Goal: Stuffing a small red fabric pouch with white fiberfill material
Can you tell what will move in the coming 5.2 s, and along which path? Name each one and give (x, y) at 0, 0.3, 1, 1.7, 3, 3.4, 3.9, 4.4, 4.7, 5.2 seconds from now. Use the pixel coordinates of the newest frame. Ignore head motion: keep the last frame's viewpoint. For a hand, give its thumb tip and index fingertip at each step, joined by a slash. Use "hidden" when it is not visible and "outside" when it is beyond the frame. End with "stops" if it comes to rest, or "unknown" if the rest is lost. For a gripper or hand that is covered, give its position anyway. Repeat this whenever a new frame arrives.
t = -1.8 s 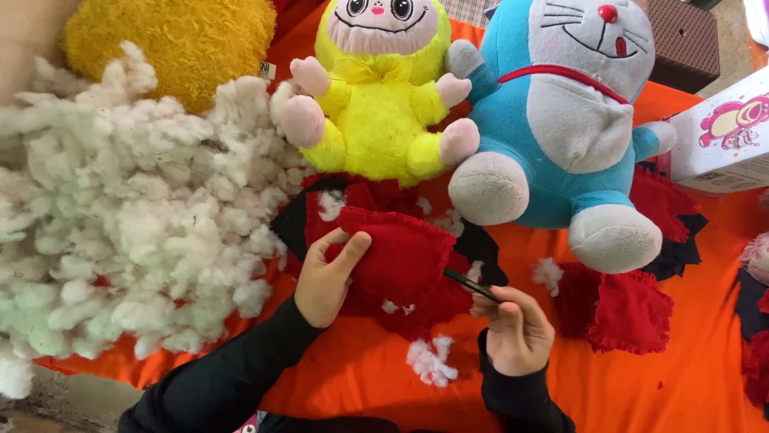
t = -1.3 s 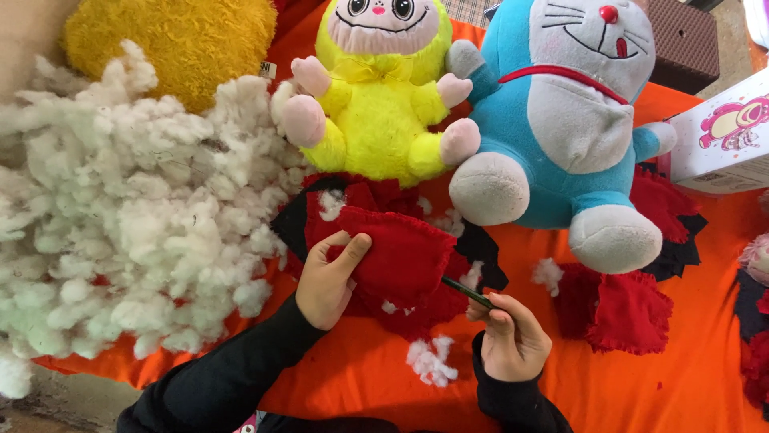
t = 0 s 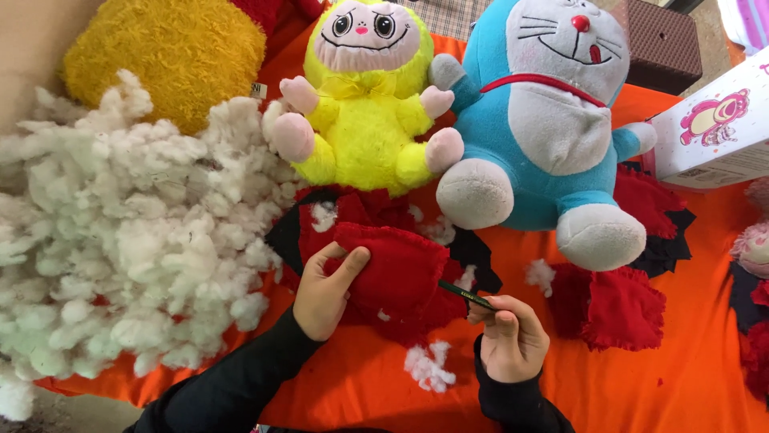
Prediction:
small red fabric pouch: (392, 267) (382, 261) (392, 272) (395, 275) (254, 226) (363, 244) (389, 254) (412, 264) (421, 271) (421, 271)
dark green pencil: (472, 297) (466, 291) (469, 304) (484, 304) (493, 262) stops
small clump of white fiberfill: (429, 367) (429, 367) (429, 367) (429, 367) (405, 374) (453, 347) (508, 315) (523, 296) (450, 313) (438, 330)
left hand: (362, 250)/(373, 250) (350, 243)/(359, 240) (365, 255)/(377, 257) (355, 249)/(374, 256) (245, 230)/(263, 230) (328, 228)/(340, 226) (358, 253)/(350, 241) (385, 270)/(375, 247) (419, 315)/(390, 255) (436, 330)/(436, 328)
right hand: (507, 315)/(492, 302) (512, 317)/(497, 301) (498, 322)/(487, 307) (527, 321)/(503, 302) (395, 376)/(384, 334) (394, 332)/(393, 314) (513, 344)/(508, 282) (540, 289)/(513, 268) (456, 318)/(450, 291) (442, 330)/(429, 293)

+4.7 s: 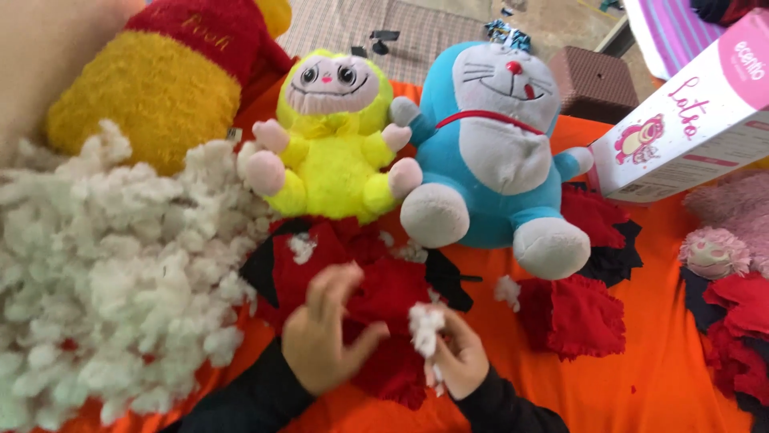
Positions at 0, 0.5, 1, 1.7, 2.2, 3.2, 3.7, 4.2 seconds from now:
small clump of white fiberfill: (425, 333) (413, 347) (426, 336) (410, 357) (406, 342) (410, 333) (415, 345) (418, 359)
left hand: (387, 328)/(357, 272) (407, 345)/(407, 343) (409, 342)/(396, 345) (411, 348)/(413, 340) (408, 339)/(406, 337) (401, 332)/(404, 329) (403, 343)/(408, 348) (413, 361)/(413, 355)
right hand: (428, 334)/(422, 309) (413, 344)/(399, 310) (448, 328)/(440, 324) (416, 348)/(416, 342) (415, 356)/(415, 326) (425, 349)/(427, 336) (439, 337)/(438, 330) (426, 362)/(436, 358)

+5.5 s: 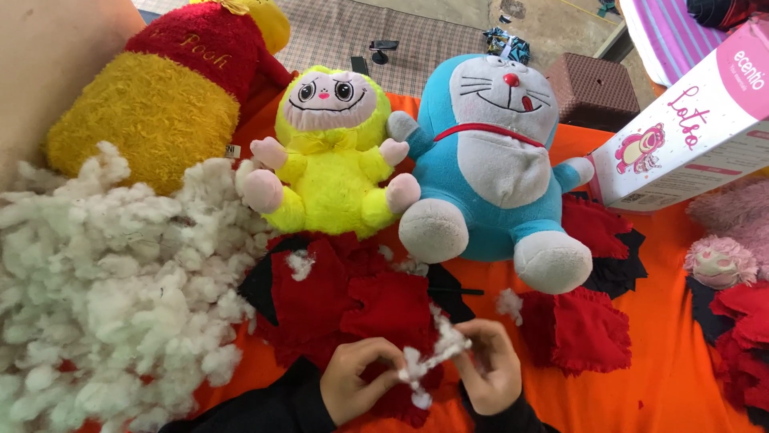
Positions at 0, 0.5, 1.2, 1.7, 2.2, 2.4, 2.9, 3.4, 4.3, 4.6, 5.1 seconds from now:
small red fabric pouch: (388, 307) (388, 307) (388, 307) (388, 307) (388, 307) (388, 307) (388, 307) (388, 307) (396, 293) (412, 323) (436, 313)
small clump of white fiberfill: (433, 354) (411, 374) (418, 380) (425, 383) (424, 388) (427, 389) (420, 364) (417, 359) (494, 308) (470, 366) (466, 353)
left hand: (406, 368)/(407, 367) (409, 375)/(413, 361) (408, 372)/(414, 368) (403, 371)/(409, 374) (407, 372)/(413, 370) (406, 374)/(413, 374) (406, 363)/(410, 352) (400, 366)/(407, 361) (370, 312)/(379, 280) (373, 330)/(401, 317) (426, 377)/(409, 331)
right hand: (454, 344)/(458, 328) (418, 375)/(422, 361) (416, 383)/(417, 376) (425, 378)/(435, 371) (410, 387)/(412, 373) (419, 393)/(419, 381) (499, 316)/(497, 289) (451, 358)/(433, 350) (497, 309)/(500, 290) (471, 353)/(450, 356) (436, 333)/(440, 335)

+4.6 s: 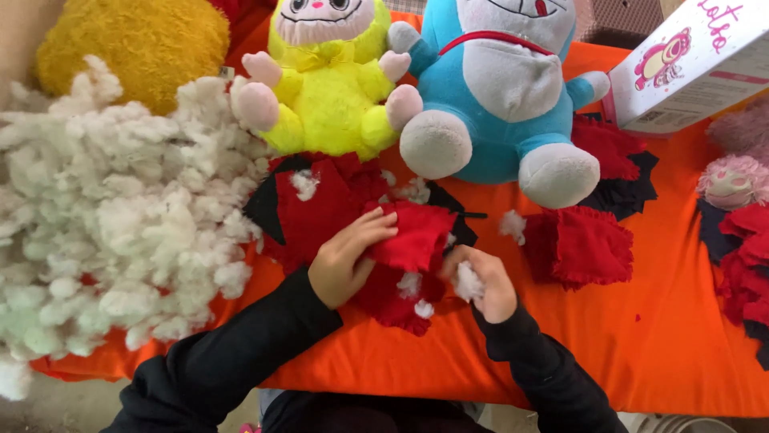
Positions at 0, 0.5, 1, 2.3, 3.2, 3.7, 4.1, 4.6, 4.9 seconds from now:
small red fabric pouch: (411, 236) (435, 230) (412, 226) (401, 235) (412, 253) (415, 256) (418, 256) (368, 233) (360, 218)
small clump of white fiberfill: (469, 280) (464, 267) (449, 269) (415, 273) (426, 295) (430, 305) hidden hidden hidden
left hand: (373, 246)/(400, 230) (425, 286)/(409, 245) (406, 247)/(407, 242) (410, 264)/(409, 260) (415, 286)/(411, 285) (419, 302)/(415, 301) (415, 302)/(417, 303) (371, 236)/(371, 193) (364, 222)/(361, 178)
right hand: (470, 269)/(450, 272) (436, 250)/(439, 251) (429, 255)/(427, 248) (423, 262)/(424, 258) (425, 282)/(421, 270) (431, 285)/(433, 285) (424, 276)/(442, 285) (414, 280)/(413, 256) (406, 293)/(402, 246)

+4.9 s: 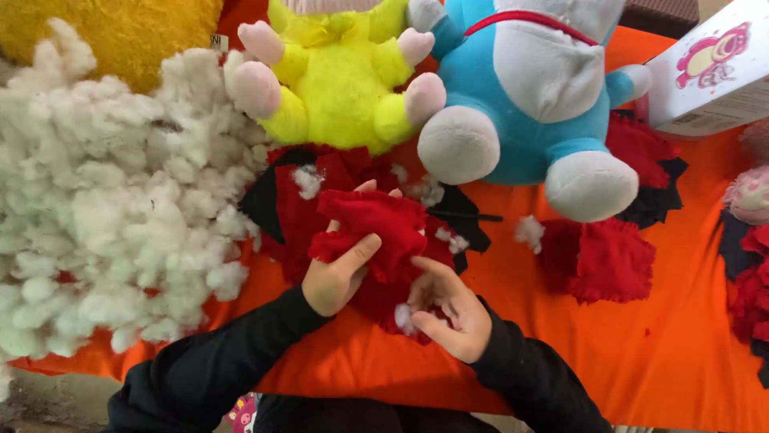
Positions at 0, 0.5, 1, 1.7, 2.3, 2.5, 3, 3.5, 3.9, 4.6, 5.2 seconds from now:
small red fabric pouch: (373, 231) (382, 245) (397, 259) (400, 251) (412, 267) (405, 253) (413, 265) (408, 249) (416, 256) (401, 240) (413, 241)
left hand: (377, 236)/(373, 184) (385, 248)/(392, 207) (407, 258)/(404, 237) (397, 254)/(396, 238) (418, 281)/(419, 257) (399, 253)/(406, 242) (404, 261)/(413, 256) (408, 257)/(411, 246) (418, 277)/(423, 258) (407, 260)/(403, 231) (420, 255)/(412, 254)
right hand: (417, 310)/(414, 258) (423, 311)/(415, 262) (414, 303)/(412, 286) (446, 278)/(452, 273) (424, 293)/(410, 264) (434, 281)/(435, 275) (412, 306)/(416, 285) (423, 287)/(442, 270) (428, 283)/(426, 261) (434, 286)/(438, 261) (424, 290)/(426, 254)

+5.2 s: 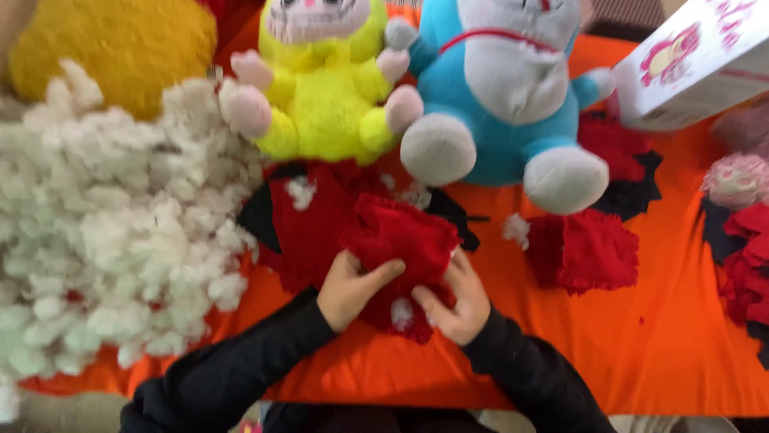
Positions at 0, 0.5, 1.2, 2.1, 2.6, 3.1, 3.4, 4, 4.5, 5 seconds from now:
small red fabric pouch: (402, 241) (392, 245) (385, 237) (383, 233) (405, 255) (410, 268) (408, 273) (410, 278) (401, 272) (371, 228)
left hand: (410, 253)/(402, 254) (401, 246)/(391, 236) (397, 239)/(389, 230) (392, 241)/(385, 228) (423, 270)/(415, 245) (406, 268)/(409, 252) (412, 279)/(416, 266) (410, 286)/(418, 269) (397, 267)/(403, 267) (265, 173)/(259, 150)
right hand: (415, 287)/(415, 252) (416, 286)/(411, 255) (431, 278)/(431, 250) (446, 273)/(442, 249) (417, 290)/(421, 241) (419, 294)/(418, 263) (407, 296)/(411, 281) (414, 297)/(409, 281) (443, 275)/(440, 265) (415, 292)/(411, 266)

